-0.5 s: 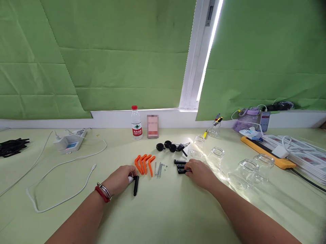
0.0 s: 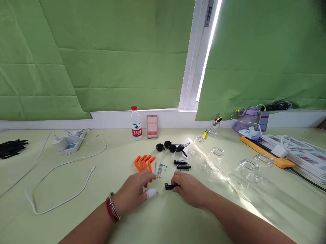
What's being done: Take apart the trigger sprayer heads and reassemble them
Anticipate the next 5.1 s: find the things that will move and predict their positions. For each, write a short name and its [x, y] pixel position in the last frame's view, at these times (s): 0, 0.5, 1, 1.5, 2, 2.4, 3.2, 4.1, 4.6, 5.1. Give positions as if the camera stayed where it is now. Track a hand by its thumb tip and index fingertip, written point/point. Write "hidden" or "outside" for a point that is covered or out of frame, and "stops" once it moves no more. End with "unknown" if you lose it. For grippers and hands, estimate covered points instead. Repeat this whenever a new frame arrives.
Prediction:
black plastic sprayer body: [171, 186] [154, 189] [154, 190] [154, 190] [155, 191] [157, 192] stops
metal coil spring: [184, 170] [181, 171] [179, 173] [163, 184] [173, 184] [173, 185] [178, 173] [177, 174] [176, 175] [179, 174]
left hand: [155, 190]/[156, 182] [158, 194]/[159, 193] [159, 196]/[160, 194] [160, 196]/[161, 196] [161, 199]/[163, 197] [163, 199]/[164, 198] stops
right hand: [176, 188]/[174, 190] [183, 170]/[180, 172] [184, 173]/[181, 177] [169, 184]/[160, 181] [177, 184]/[172, 185] [179, 184]/[173, 185] [180, 178]/[176, 175] [175, 180]/[174, 187] [178, 183]/[176, 188] [183, 177]/[180, 179]

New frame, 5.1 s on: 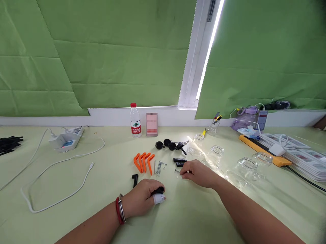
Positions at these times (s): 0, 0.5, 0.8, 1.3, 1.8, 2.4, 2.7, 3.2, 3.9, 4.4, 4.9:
metal coil spring: [178, 172] [177, 169] [177, 170] [177, 173] [177, 173] [171, 174] [165, 185] [164, 188] hidden hidden hidden
left hand: [165, 197]/[164, 198] [164, 198]/[164, 198] [165, 199]/[164, 199] [165, 200]/[164, 200] [165, 199]/[164, 200] [165, 199]/[164, 201] [166, 200]/[162, 201] [166, 199]/[166, 199] [169, 198]/[166, 200] [168, 199]/[165, 200] [164, 197]/[163, 189]
right hand: [183, 175]/[180, 177] [180, 176]/[178, 181] [177, 175]/[177, 181] [168, 188]/[163, 193] [180, 165]/[176, 168] [174, 174]/[168, 174] [170, 183]/[166, 182] [168, 191]/[164, 190] [168, 195]/[165, 198] [169, 195]/[165, 198] [168, 195]/[160, 191]

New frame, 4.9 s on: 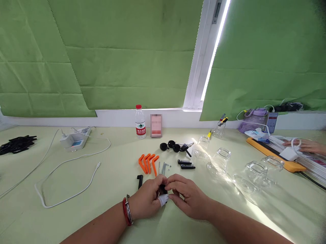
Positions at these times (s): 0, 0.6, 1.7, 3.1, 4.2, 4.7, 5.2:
black plastic sprayer body: [163, 190] [134, 182] hidden [131, 184] stops
black plastic sprayer body: [188, 167] [188, 167] [179, 179] [175, 202] [164, 195] stops
metal coil spring: [187, 165] hidden hidden [172, 177] [177, 177] [178, 174] [178, 176]
left hand: [169, 199]/[168, 191] [136, 167]/[136, 171] [135, 168]/[138, 172] [162, 207]/[177, 212] [167, 197]/[168, 194] [171, 203]/[170, 197] [172, 206]/[169, 203]
right hand: [173, 196]/[165, 192] [188, 163]/[186, 162] [184, 180]/[181, 181] [174, 177]/[167, 177] [182, 174]/[177, 176] [181, 171]/[177, 172] [179, 174]/[174, 174]

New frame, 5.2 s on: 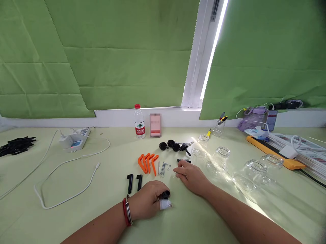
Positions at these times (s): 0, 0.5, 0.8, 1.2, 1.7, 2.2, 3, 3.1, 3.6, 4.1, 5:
metal coil spring: [177, 176] hidden hidden hidden hidden [178, 172] [168, 183] [167, 186] hidden hidden hidden
left hand: [171, 206]/[169, 202] [172, 204]/[168, 201] [172, 202]/[167, 201] [170, 201]/[166, 201] [170, 202]/[166, 201] [172, 201]/[169, 200] [171, 199]/[165, 199] [171, 200]/[168, 199] [172, 200]/[171, 198] [172, 200]/[167, 199] [166, 209]/[178, 189]
right hand: [179, 174]/[174, 173] [176, 176]/[174, 181] [173, 181]/[167, 184] [171, 190]/[165, 193] [172, 187]/[167, 190] [182, 174]/[176, 172] [172, 187]/[167, 183] [172, 188]/[167, 186] [173, 192]/[168, 193] [171, 194]/[170, 197] [171, 185]/[171, 186]

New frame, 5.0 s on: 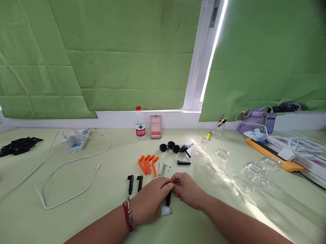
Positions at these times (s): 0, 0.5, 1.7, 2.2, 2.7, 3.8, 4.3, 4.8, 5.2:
black plastic sprayer body: [169, 197] [168, 197] [154, 189] [149, 188] [148, 185] [145, 180] [144, 180] [143, 181] [142, 182]
black plastic sprayer body: [184, 163] [184, 163] [184, 163] [184, 163] [184, 163] [179, 163] [180, 161] [172, 179] [165, 191]
left hand: [167, 210]/[178, 190] [168, 213]/[175, 190] [154, 200]/[161, 181] [150, 199]/[155, 181] [152, 197]/[151, 181] [146, 183]/[146, 181] [145, 183]/[145, 181] [161, 191]/[168, 176] [167, 195]/[170, 193]
right hand: [171, 186]/[171, 188] [170, 186]/[171, 189] [170, 190]/[171, 189] [170, 190]/[170, 189] [170, 190]/[170, 189] [185, 167]/[181, 167] [185, 166]/[179, 161] [176, 180]/[172, 181] [173, 177]/[169, 178]

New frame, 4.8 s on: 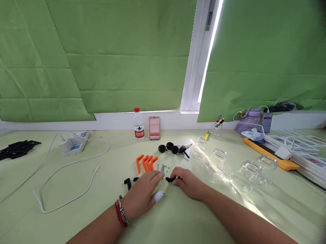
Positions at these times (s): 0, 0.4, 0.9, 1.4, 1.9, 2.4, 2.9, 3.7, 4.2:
black plastic sprayer body: [171, 180] [164, 192] [161, 187] [162, 186] [161, 186] [162, 186] [162, 186] [162, 186] hidden
metal coil spring: [180, 154] [180, 154] [180, 157] [181, 159] [179, 165] [169, 172] [177, 175] hidden hidden
left hand: [160, 192]/[166, 177] [166, 196]/[169, 194] [168, 194]/[169, 191] [166, 193]/[163, 194] [165, 193]/[166, 191] stops
right hand: [175, 181]/[171, 182] [172, 178]/[168, 179] [183, 162]/[177, 157] [181, 161]/[178, 158] [181, 165]/[176, 165] [174, 173]/[167, 174] [177, 175]/[178, 174] [175, 180]/[175, 177] [174, 180]/[175, 177]

